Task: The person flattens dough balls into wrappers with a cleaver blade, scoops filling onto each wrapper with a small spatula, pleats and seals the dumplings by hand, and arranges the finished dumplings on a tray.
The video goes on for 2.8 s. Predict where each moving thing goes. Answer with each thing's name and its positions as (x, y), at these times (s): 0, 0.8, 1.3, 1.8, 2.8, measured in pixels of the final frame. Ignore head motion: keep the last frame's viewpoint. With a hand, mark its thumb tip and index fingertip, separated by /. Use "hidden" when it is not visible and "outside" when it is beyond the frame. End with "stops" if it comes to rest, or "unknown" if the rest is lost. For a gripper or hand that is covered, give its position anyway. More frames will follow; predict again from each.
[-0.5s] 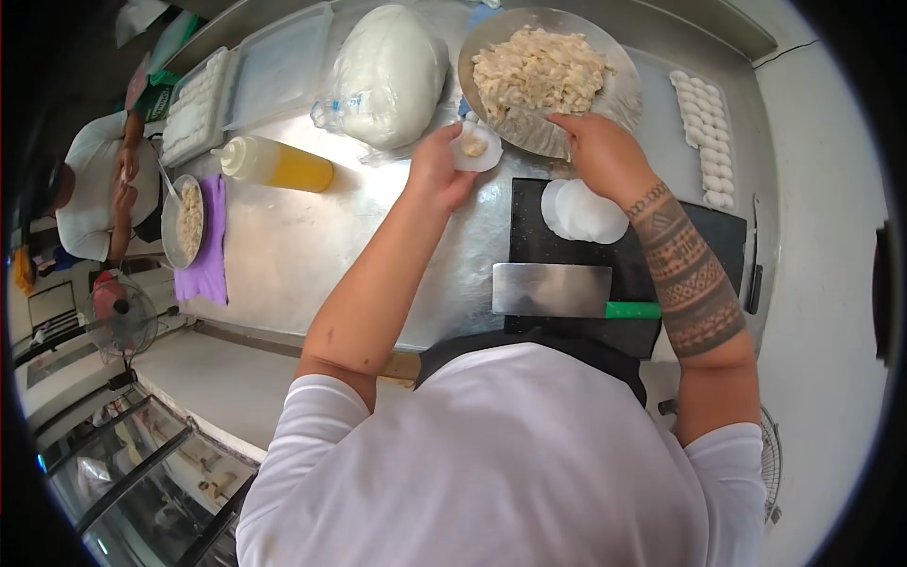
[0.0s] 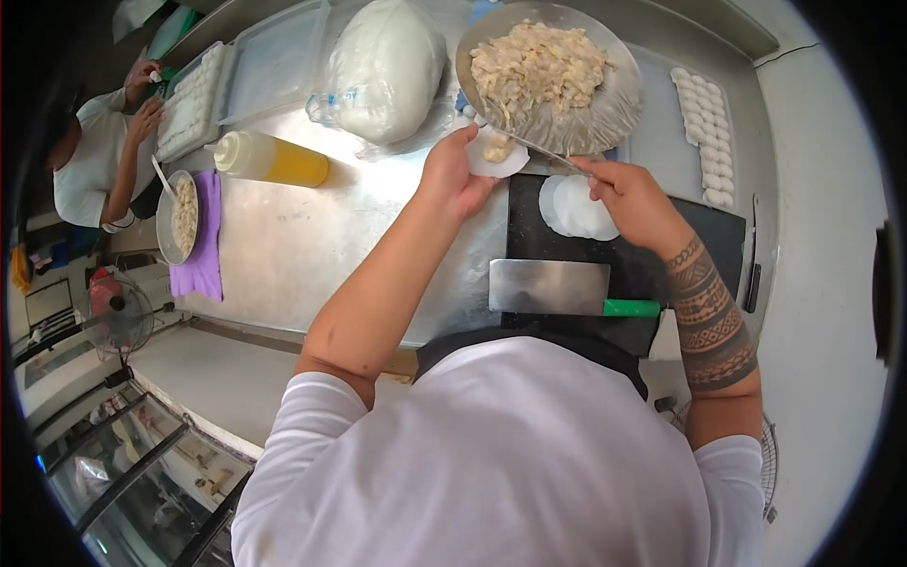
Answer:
round white dumpling wrapper with filling: (497, 152) (471, 161) (468, 164) (490, 156) (471, 173)
small metal spatula: (539, 149) (541, 164) (548, 119) (550, 149) (595, 148)
left hand: (474, 125)/(496, 126) (436, 131)/(476, 126) (445, 138)/(464, 136) (472, 131)/(492, 131) (441, 143)/(473, 141)
right hand: (601, 184)/(572, 159) (624, 192)/(595, 165) (582, 142)/(564, 126) (603, 178)/(581, 160) (653, 172)/(636, 152)

